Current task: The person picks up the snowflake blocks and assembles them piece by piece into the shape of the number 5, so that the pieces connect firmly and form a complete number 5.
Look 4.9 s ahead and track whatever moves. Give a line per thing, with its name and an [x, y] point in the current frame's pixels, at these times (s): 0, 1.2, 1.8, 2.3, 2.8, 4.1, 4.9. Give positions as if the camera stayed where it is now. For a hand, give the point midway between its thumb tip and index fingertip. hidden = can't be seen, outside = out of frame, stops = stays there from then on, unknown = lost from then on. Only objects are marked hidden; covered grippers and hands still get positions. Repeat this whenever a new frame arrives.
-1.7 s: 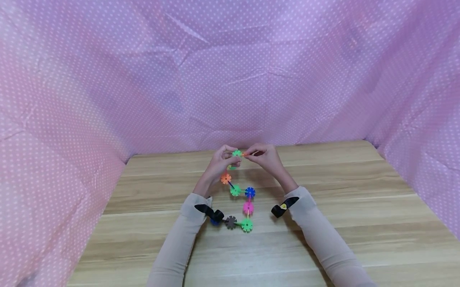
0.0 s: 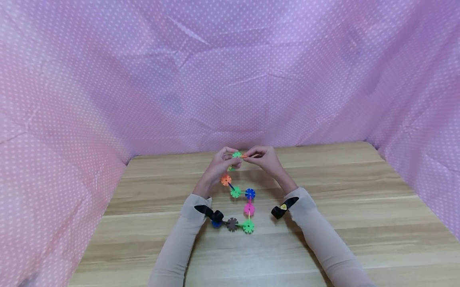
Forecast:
green snowflake block: [233, 167] [233, 167] [233, 167] [233, 167] [236, 167] [249, 156] [246, 154]
right hand: [243, 158] [237, 163] [234, 166] [230, 168] [234, 170] [249, 154] [246, 152]

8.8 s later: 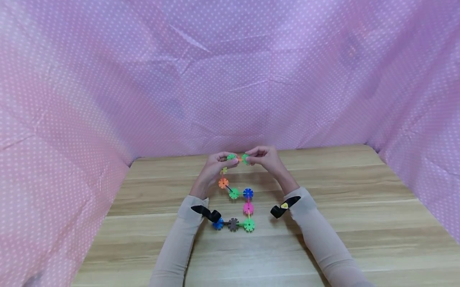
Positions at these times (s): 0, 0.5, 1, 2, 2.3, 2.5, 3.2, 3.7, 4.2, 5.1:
multicolored snowflake block assembly: [234, 194] [236, 194] [239, 197] [239, 199] [239, 198] [241, 194] [249, 182] [253, 182] [248, 182] [245, 181]
green snowflake block: [245, 159] [245, 159] [246, 161] [250, 163] [251, 161] [254, 158] [261, 147] [267, 145] [278, 157] [280, 184]
orange snowflake block: [239, 159] [239, 160] [240, 161] [244, 163] [244, 161] [247, 158] [255, 147] [261, 147] [272, 154] [278, 178]
left hand: [235, 160] [235, 160] [237, 162] [239, 164] [235, 162] [228, 167] [229, 203] [232, 209] [220, 188] [219, 166]
right hand: [245, 157] [246, 157] [247, 160] [250, 162] [251, 160] [253, 157] [263, 145] [269, 144] [279, 156] [281, 186]

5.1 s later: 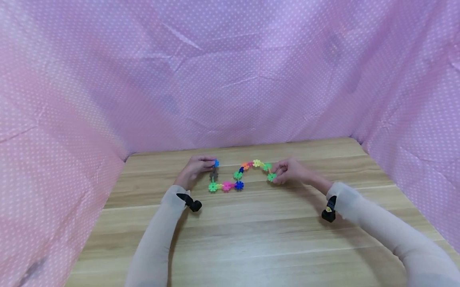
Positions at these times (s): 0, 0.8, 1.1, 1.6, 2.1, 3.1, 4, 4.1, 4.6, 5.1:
green snowflake block: [272, 178] [272, 185] [275, 187] [275, 187] [275, 187] [270, 196] [252, 208] [249, 209] [243, 209] [239, 207]
orange snowflake block: [270, 172] [271, 179] [274, 181] [274, 181] [274, 181] [272, 189] [258, 203] [255, 204] [251, 207] [246, 206]
left hand: [213, 162] [214, 163] [211, 166] [208, 181] [208, 190] [211, 178] [217, 168] [218, 168] [220, 167] [221, 165]
right hand: [273, 179] [274, 187] [278, 182] [272, 168] [262, 168] [267, 173] [268, 189] [268, 191] [266, 196] [262, 198]

